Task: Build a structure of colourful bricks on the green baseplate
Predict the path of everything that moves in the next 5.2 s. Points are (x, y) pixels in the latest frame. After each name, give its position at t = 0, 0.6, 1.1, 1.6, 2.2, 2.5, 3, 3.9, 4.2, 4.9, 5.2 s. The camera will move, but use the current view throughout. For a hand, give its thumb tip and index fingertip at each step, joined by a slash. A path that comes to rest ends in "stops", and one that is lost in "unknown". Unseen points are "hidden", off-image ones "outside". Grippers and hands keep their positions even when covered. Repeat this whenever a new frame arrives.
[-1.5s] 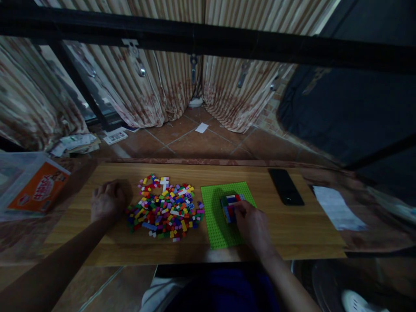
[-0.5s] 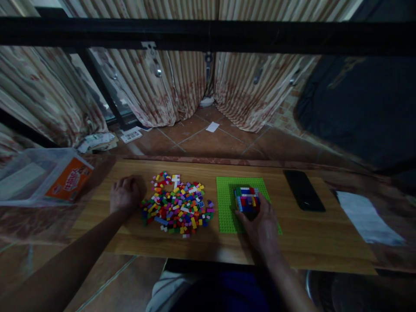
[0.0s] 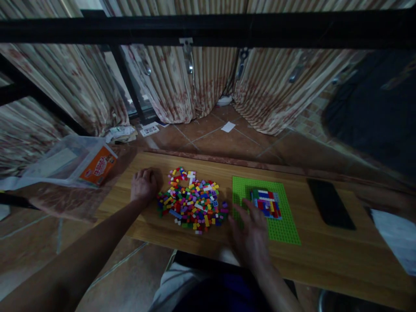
small light blue brick: hidden hidden hidden hidden (222, 201) (230, 207) (265, 226) (273, 226) (276, 207) (267, 200) (268, 201)
right hand: (234, 216)/(234, 205) (206, 214)/(203, 201) (221, 206)/(220, 198) (221, 200)/(216, 197) (223, 203)/(219, 201) (230, 211)/(227, 208) (265, 231)/(263, 228) (275, 227)/(271, 222) (278, 210)/(274, 206) (270, 207)/(266, 204) (271, 206)/(268, 202)

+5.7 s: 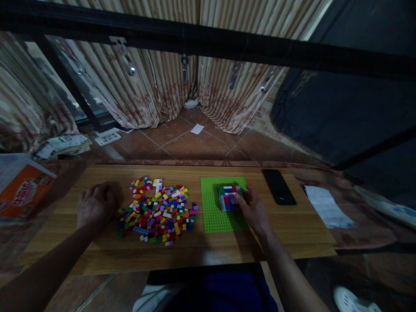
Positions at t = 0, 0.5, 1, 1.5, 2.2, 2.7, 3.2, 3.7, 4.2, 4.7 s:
small grey-blue brick: hidden hidden hidden hidden hidden hidden (181, 198) (205, 206) (229, 213) (235, 211)
right hand: (237, 195)/(244, 186) (232, 196)/(239, 188) (240, 193)/(242, 188) (252, 212)/(250, 209) (203, 216)/(195, 212) (189, 202)/(182, 199) (183, 200)/(180, 199) (215, 223)/(210, 223) (231, 226)/(226, 218) (237, 218)/(235, 212)

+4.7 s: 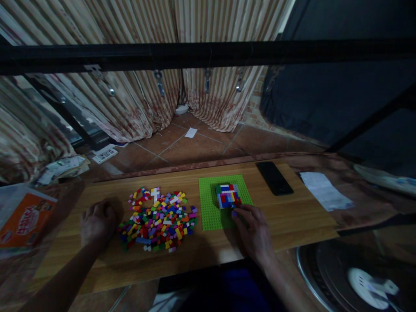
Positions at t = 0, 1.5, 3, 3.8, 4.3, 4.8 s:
right hand: (235, 215)/(233, 210) (241, 199)/(244, 191) (234, 201)/(237, 188) stops

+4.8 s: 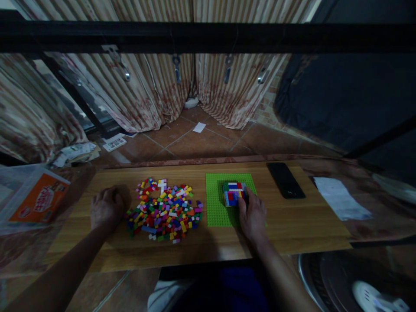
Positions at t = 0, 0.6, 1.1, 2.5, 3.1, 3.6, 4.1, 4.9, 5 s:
small purple brick: hidden hidden hidden hidden hidden hidden (169, 208) (254, 209) (254, 207)
right hand: (241, 199)/(246, 189) (241, 200)/(246, 189) (240, 201)/(244, 191) (265, 205)/(260, 201) (206, 233)/(199, 230) (172, 214)/(166, 210) (169, 211)/(166, 209) (253, 212)/(251, 207) (253, 209)/(251, 204)

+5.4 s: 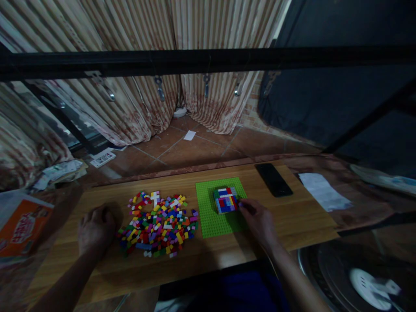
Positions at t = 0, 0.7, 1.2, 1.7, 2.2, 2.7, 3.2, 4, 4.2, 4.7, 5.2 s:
small blue brick: hidden hidden hidden hidden hidden hidden (191, 234) (190, 230) (205, 220) (239, 198) (236, 198)
right hand: (240, 206)/(239, 201) (239, 204)/(238, 199) (242, 200)/(240, 198) (237, 200)/(237, 199) (236, 201)/(237, 199) (229, 214)/(227, 211) (197, 230)/(191, 230) (194, 229)/(189, 230) (207, 225)/(201, 224) (242, 200)/(241, 199) (238, 199)/(239, 199)

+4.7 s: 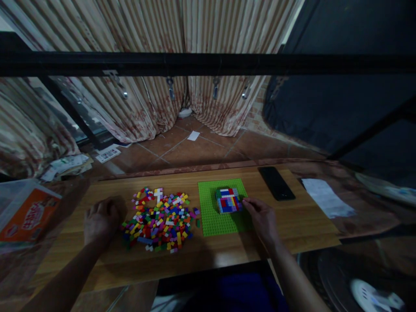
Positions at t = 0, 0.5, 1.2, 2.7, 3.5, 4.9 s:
right hand: (244, 201)/(243, 201) (240, 200)/(240, 200) (240, 200)/(239, 200) (241, 199)/(240, 197) (241, 200)/(241, 199) (195, 238)/(190, 234)

